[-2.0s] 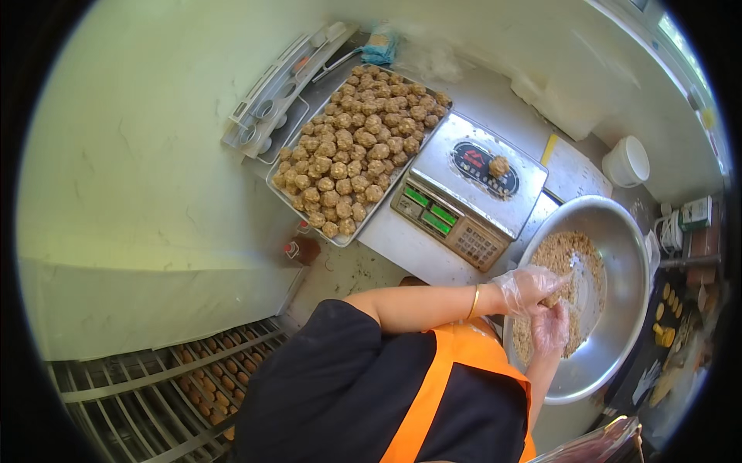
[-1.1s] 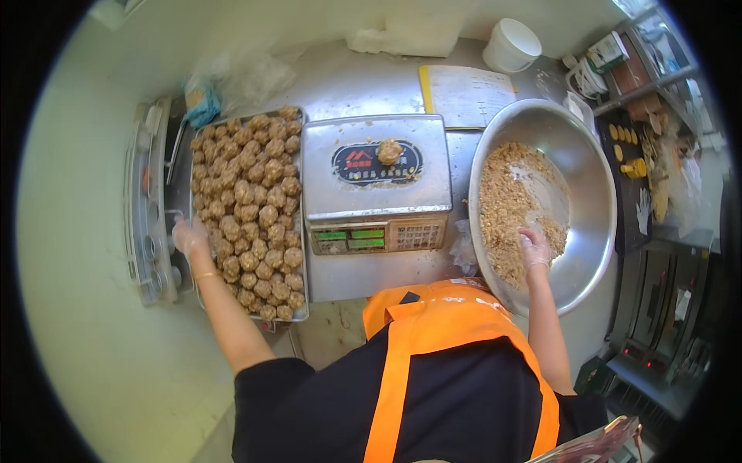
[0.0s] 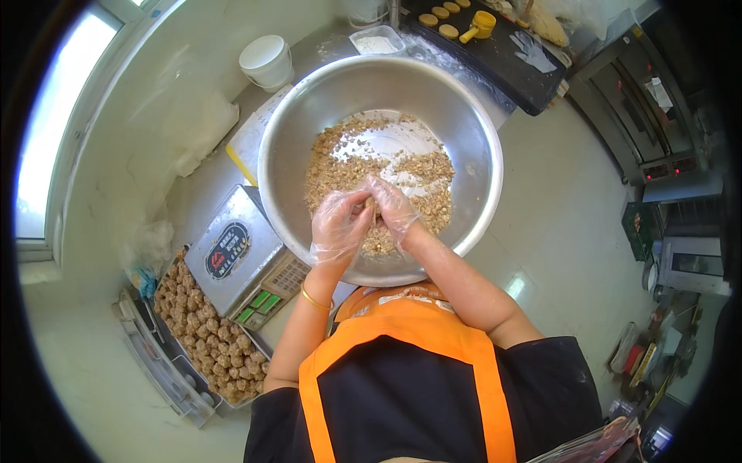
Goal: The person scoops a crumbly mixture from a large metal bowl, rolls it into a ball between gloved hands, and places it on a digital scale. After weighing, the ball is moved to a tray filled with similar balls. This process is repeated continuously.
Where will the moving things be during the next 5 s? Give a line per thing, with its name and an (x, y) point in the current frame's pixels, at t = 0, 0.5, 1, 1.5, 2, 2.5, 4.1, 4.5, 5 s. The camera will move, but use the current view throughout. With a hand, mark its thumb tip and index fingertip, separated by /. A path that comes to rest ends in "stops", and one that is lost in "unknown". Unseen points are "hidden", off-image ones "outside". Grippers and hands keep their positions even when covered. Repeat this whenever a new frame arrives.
brown nut filling ball: (364, 208) (380, 207) (401, 207) (400, 212) (402, 216) hidden (222, 264) stops
left hand: (370, 213)/(366, 198) (382, 206)/(381, 200) (366, 198)/(367, 192) (392, 223)/(396, 195) (403, 232)/(393, 181) (403, 228)/(399, 199) (332, 227)/(330, 229) (332, 226)/(330, 226) (382, 215)/(365, 191)
right hand: (370, 178)/(359, 190) (382, 182)/(376, 193) (396, 185)/(387, 193) (396, 183)/(382, 185) (412, 177)/(374, 198) (400, 187)/(383, 194) (355, 225)/(340, 202) (381, 195)/(382, 189) (400, 169)/(370, 187)

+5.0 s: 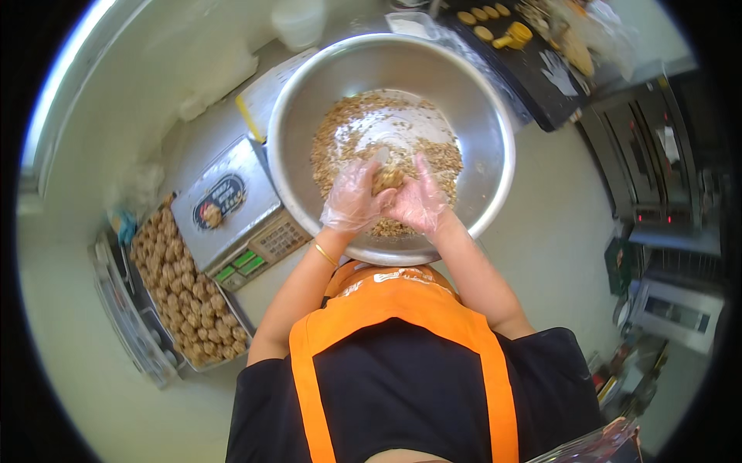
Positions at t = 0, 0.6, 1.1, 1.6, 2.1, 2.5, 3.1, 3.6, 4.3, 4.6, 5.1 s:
brown nut filling ball: (212, 215) (212, 215) (212, 215) (212, 215) (212, 215) (212, 215) (212, 215) (212, 215) (215, 215) (217, 213) (166, 315)
brown nut filling ball: (388, 179) (395, 196) (407, 193) (409, 195) (403, 200) (398, 205) (371, 219) (385, 208) (393, 156) (261, 172) (224, 204)
left hand: (389, 192)/(378, 165) (389, 177)/(388, 174) (399, 207)/(409, 174) (406, 208)/(404, 165) (394, 207)/(402, 184) (371, 174)/(361, 158) (346, 143)/(365, 159) (358, 151)/(367, 165) (234, 212)/(198, 210) (227, 208)/(210, 205) (169, 308)/(162, 315)
right hand: (417, 151)/(381, 163) (399, 170)/(387, 182) (411, 164)/(396, 161) (428, 159)/(388, 168) (396, 167)/(385, 172) (379, 192)/(377, 202) (347, 229)/(355, 230) (375, 193)/(377, 209) (386, 168)/(388, 145) (271, 176)/(264, 155) (233, 204)/(226, 188)

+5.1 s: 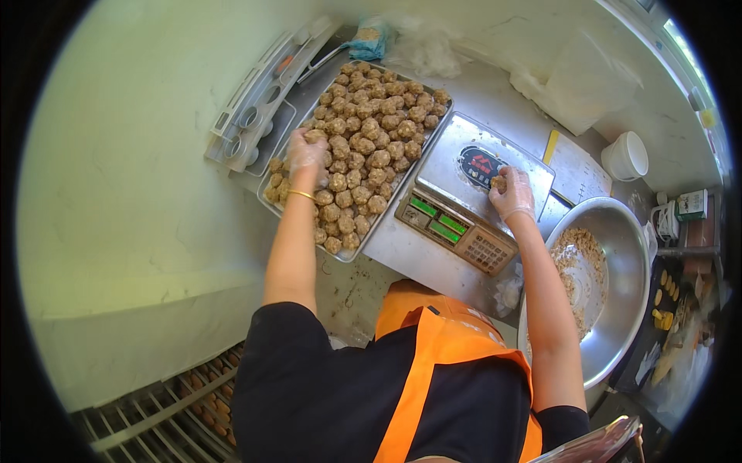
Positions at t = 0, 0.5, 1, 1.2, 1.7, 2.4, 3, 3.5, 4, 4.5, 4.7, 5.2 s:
brown nut filling ball: (500, 183) (503, 184) (503, 184) (503, 184) (503, 184) (487, 170) (589, 339) (579, 340) (569, 340) (572, 340) (568, 339) (565, 343)
left hand: (324, 139)/(307, 132) (313, 124)/(303, 124) (328, 121)/(317, 118) (385, 153)/(382, 147) (463, 207)/(462, 199) (485, 173)/(485, 152) (578, 335)/(601, 327) (561, 340)/(580, 340) (556, 340)/(580, 333) (558, 343)/(591, 328) (551, 343)/(581, 331) (555, 346)/(579, 331)
right hand: (494, 187)/(503, 171) (556, 246)/(568, 234) (565, 312)/(574, 313) (561, 298)/(574, 296) (551, 292)/(552, 282) (590, 341)/(587, 331) (591, 329)/(593, 310) (583, 332)/(579, 313) (584, 324)/(574, 310) (591, 337)/(579, 308) (584, 329)/(572, 309) (582, 329)/(567, 310)

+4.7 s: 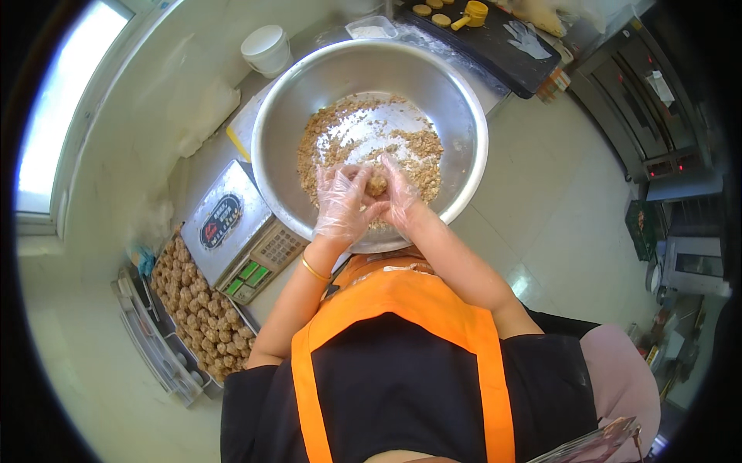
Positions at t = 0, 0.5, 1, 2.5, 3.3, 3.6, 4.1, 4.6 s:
brown nut filling ball: (376, 185) (388, 184) (217, 229) (213, 237) stops
brown nut filling ball: hidden hidden hidden hidden (356, 172) (351, 178) (372, 176) (379, 183)
left hand: (378, 206)/(369, 167) (387, 199)/(373, 167) (229, 229)/(216, 223) (318, 202)/(319, 211) (360, 177)/(350, 154) (360, 173)/(354, 163) (340, 165)/(336, 154) (378, 194)/(378, 160)
right hand: (384, 154)/(355, 168) (389, 154)/(367, 167) (368, 162)/(382, 152) (352, 160)/(347, 150) (353, 147)/(350, 152) (357, 155)/(350, 164) (373, 152)/(360, 162) (383, 148)/(364, 158)

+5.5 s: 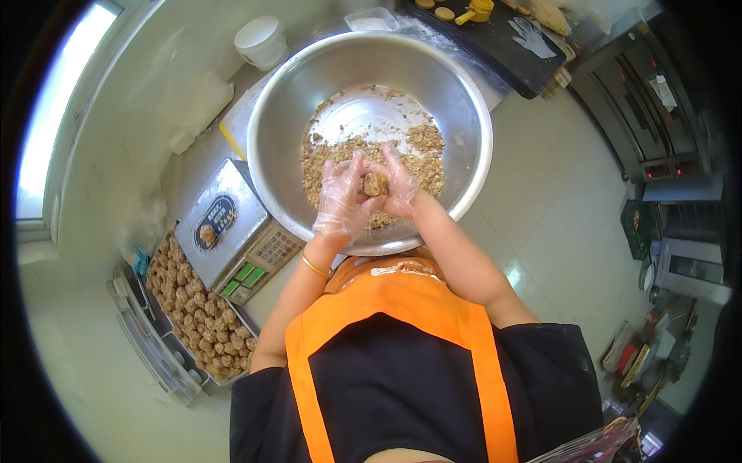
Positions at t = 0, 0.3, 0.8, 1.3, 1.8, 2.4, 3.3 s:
brown nut filling ball: (208, 234) (208, 234) (208, 234) (206, 236) (204, 238) (174, 323) hidden
brown nut filling ball: (374, 184) (374, 184) (379, 185) (219, 210) stops
left hand: (379, 197)/(367, 156) (379, 201)/(371, 166) (382, 197)/(376, 170) (235, 206)/(218, 200) (222, 225)/(207, 216) (176, 315)/(172, 321) (287, 201)/(282, 182)
right hand: (386, 143)/(352, 162) (378, 149)/(351, 162) (380, 148)/(362, 163) (368, 201)/(363, 163) (383, 189)/(356, 158) (409, 174)/(418, 158) (373, 156)/(359, 163)

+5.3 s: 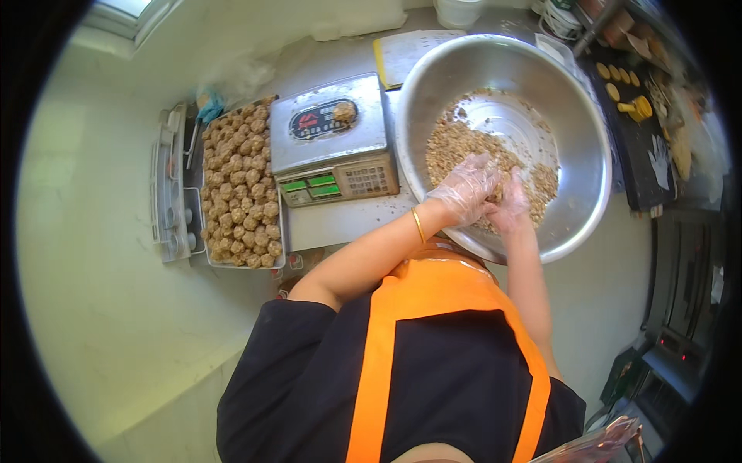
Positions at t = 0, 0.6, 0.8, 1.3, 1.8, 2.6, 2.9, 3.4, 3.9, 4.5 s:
brown nut filling ball: (496, 189) (456, 155) (453, 152) (453, 154) (490, 179) (491, 183) (489, 180) (484, 190) (487, 191) hidden
left hand: (490, 203)/(499, 177) (472, 162)/(467, 152) (469, 159)/(467, 147) (465, 162)/(463, 148) (479, 189)/(497, 164) (483, 196)/(507, 156) (488, 194)/(504, 159) (480, 207)/(496, 174) (477, 206)/(502, 176) (480, 208)/(498, 184)
right hand: (518, 167)/(488, 169) (484, 193)/(475, 190) (490, 176)/(480, 175) (468, 189)/(469, 188) (508, 158)/(484, 152) (502, 162)/(481, 159) (505, 157)/(481, 151) (497, 158)/(475, 159) (513, 162)/(473, 162) (505, 168)/(482, 165)

